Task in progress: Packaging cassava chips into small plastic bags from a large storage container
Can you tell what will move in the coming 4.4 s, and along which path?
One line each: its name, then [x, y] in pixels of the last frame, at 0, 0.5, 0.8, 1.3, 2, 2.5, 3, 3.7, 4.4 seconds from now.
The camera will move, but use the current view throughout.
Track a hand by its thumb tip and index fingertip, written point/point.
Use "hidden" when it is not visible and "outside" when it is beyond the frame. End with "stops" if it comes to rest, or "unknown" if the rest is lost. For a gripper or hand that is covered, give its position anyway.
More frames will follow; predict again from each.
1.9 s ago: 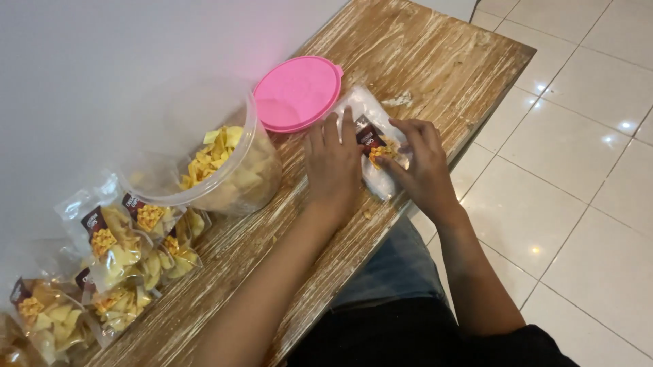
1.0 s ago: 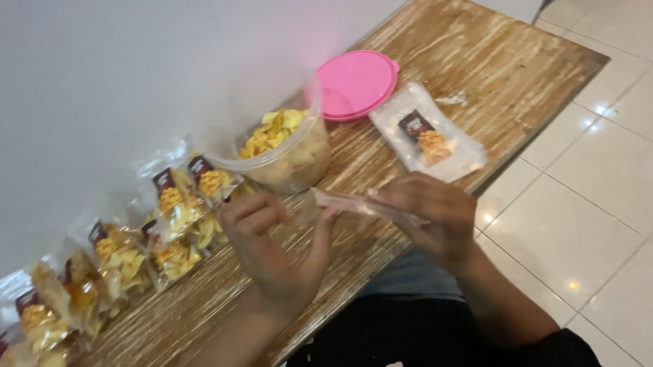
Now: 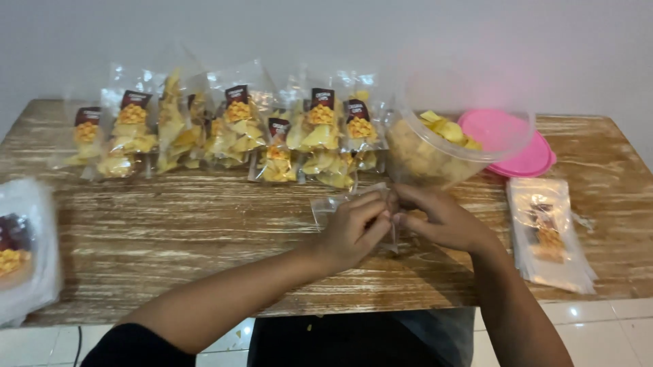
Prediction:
clear labeled cassava chips bag: [352, 212] [341, 193] [343, 184] [344, 175] [355, 183] [381, 188] [442, 273] [409, 223] [409, 220]
left hand: [391, 213]/[383, 228] [383, 199]/[375, 213] [381, 193]/[379, 202] [382, 194]/[380, 206] [384, 201]/[379, 215] [407, 218]/[394, 150] [454, 272]/[473, 227] [430, 179]/[452, 186] [431, 182]/[455, 184]
right hand: [394, 217]/[384, 203] [391, 200]/[397, 206] [388, 199]/[395, 208] [386, 198]/[381, 188] [402, 190]/[384, 182] [400, 199]/[407, 190] [483, 283]/[465, 258] [439, 143]/[420, 115] [427, 157]/[413, 133]

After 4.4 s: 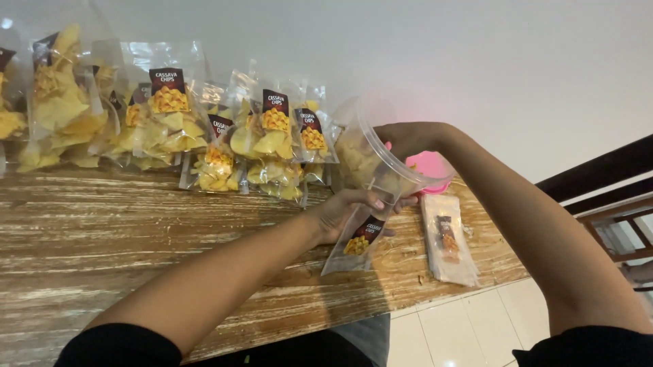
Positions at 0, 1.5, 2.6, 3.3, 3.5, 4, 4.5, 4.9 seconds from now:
long oval yellow cassava chip: hidden hidden [419, 142] [414, 174] [390, 204] hidden hidden hidden
left hand: [385, 198]/[402, 200] [382, 211]/[405, 206] [383, 209]/[420, 223] [382, 209]/[425, 225] [382, 208]/[424, 200] [379, 220]/[423, 224] [375, 221]/[423, 222] [378, 223]/[418, 221]
right hand: [374, 173]/[356, 149] [396, 170]/[372, 148] [425, 143]/[419, 123] [424, 169]/[409, 156] [420, 183]/[400, 167] [385, 158]/[376, 144] [384, 153]/[383, 146] [425, 185]/[423, 191]

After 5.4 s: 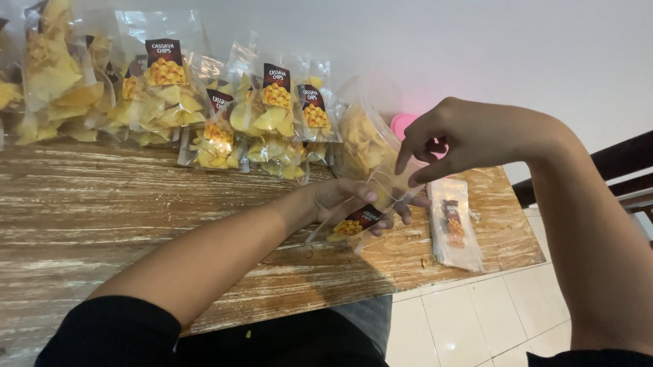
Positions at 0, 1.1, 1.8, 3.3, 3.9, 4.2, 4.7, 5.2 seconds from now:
clear labeled cassava chips bag: [361, 216] [363, 215] [364, 214] [363, 216] [363, 216] [362, 216] [357, 212] [353, 201]
small bunch of yellow cassava chips: hidden [411, 128] [428, 151] [410, 170] hidden hidden hidden hidden
left hand: [377, 199]/[424, 198] [383, 190]/[434, 195] [379, 200]/[426, 200] [377, 192]/[426, 187] [378, 205]/[425, 206] [377, 204]/[426, 206] [381, 193]/[419, 203] [378, 181]/[411, 181]
right hand: [417, 181]/[404, 175] [418, 144]/[403, 126] [435, 166]/[421, 144] [420, 183]/[404, 168] [424, 180]/[406, 176] [418, 168]/[404, 168] [385, 133]/[374, 107] [359, 148]/[358, 119]

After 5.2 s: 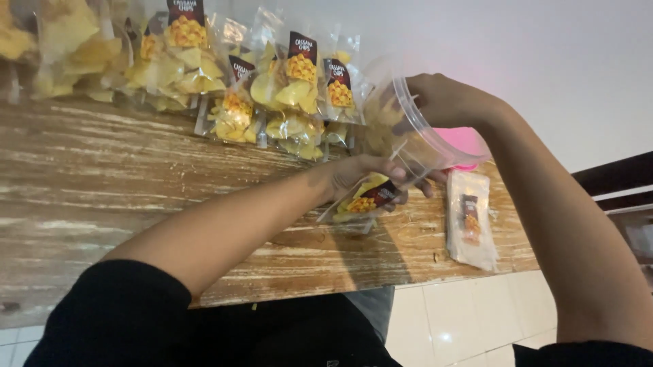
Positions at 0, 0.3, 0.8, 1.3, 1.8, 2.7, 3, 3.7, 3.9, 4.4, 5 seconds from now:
clear labeled cassava chips bag: [375, 192] [377, 189] [385, 184] [390, 181] [389, 186] [372, 233] [366, 226] [364, 217] [370, 211] [375, 213] [379, 216]
yellow cassava chip: hidden hidden hidden [442, 82] [473, 87] [429, 194] [384, 202] hidden hidden hidden hidden
left hand: [406, 174]/[439, 176] [392, 170]/[434, 171] [384, 184]/[433, 182] [397, 176]/[440, 173] [388, 167]/[444, 188] [373, 218]/[405, 210] [366, 215]/[409, 200] [340, 205]/[406, 209] [341, 190]/[418, 195] [371, 198]/[416, 200] [375, 198]/[420, 204]
right hand: [385, 136]/[386, 104] [398, 137]/[383, 110] [419, 115]/[393, 97] [447, 97]/[434, 77] [469, 106]/[485, 82] [430, 208]/[444, 176] [437, 206]/[436, 169] [403, 147]/[387, 130] [413, 141]/[396, 128] [407, 138]/[390, 127] [417, 130]/[421, 140]

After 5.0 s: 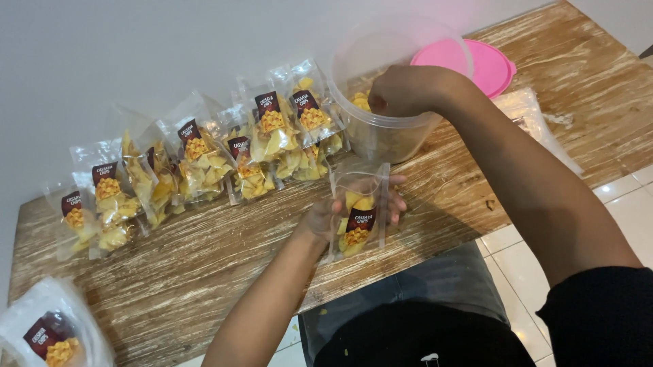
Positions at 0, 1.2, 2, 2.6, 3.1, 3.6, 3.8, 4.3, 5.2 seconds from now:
clear labeled cassava chips bag: [359, 214] [352, 213] [354, 217] [355, 219] [352, 227] [352, 225] [346, 220] [339, 200] [333, 212]
bunch of large yellow cassava chips: hidden [379, 71] [359, 162] [355, 192] [354, 212] [356, 212] [345, 210] [340, 181] [332, 189]
left hand: [338, 206]/[405, 181] [339, 204]/[399, 178] [340, 215]/[405, 187] [336, 225]/[386, 162] [344, 230]/[392, 212] [341, 220]/[375, 211] [330, 216]/[368, 193] [325, 165]/[328, 173] [315, 172]/[321, 177]
right hand: [392, 106]/[398, 114] [398, 48]/[390, 52] [376, 149]/[359, 140] [362, 174]/[345, 179] [354, 205]/[380, 213] [366, 198]/[356, 213] [350, 199]/[333, 188] [336, 166]/[337, 160] [332, 177]/[330, 169]

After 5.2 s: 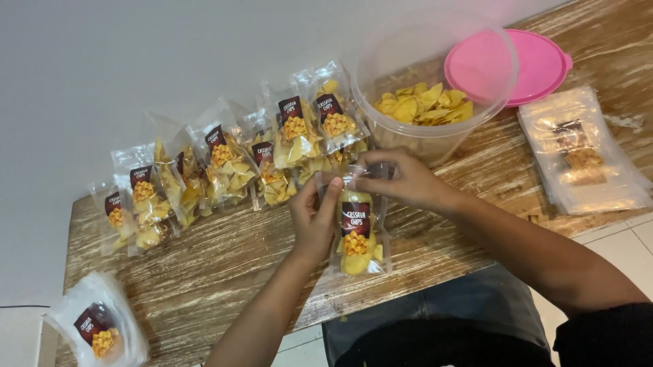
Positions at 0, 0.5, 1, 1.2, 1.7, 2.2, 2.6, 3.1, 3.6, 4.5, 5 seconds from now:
clear labeled cassava chips bag: [355, 222] [360, 225] [361, 223] [355, 220] [348, 219] [350, 219] [340, 212] [277, 142] [258, 132] [268, 133] [268, 133]
clear labeled cassava chips bag: [578, 149] [578, 149] [578, 149] [578, 149] [578, 149] [578, 149] [578, 149] [578, 149] [578, 149] [589, 149] [595, 146]
bunch of large yellow cassava chips: [355, 199] [359, 201] [359, 199] [354, 195] [346, 192] [346, 191] [339, 183] [272, 110] [253, 107] [261, 110] [261, 110]
left hand: [337, 180]/[344, 186] [345, 184]/[347, 190] [347, 183]/[350, 188] [337, 181]/[341, 186] [326, 180]/[330, 182] [329, 181]/[332, 182] [320, 174]/[322, 170] [273, 161]/[245, 149] [308, 164]/[271, 140] [582, 152]/[560, 105] [563, 138]/[576, 98]
right hand: [354, 186]/[353, 178] [359, 190]/[358, 185] [353, 186]/[356, 185] [355, 182]/[355, 179] [356, 180]/[357, 179] [360, 173]/[360, 179] [356, 171]/[353, 176] [266, 101]/[270, 101] [270, 130]/[263, 93] [578, 169]/[606, 152] [578, 170]/[618, 148]

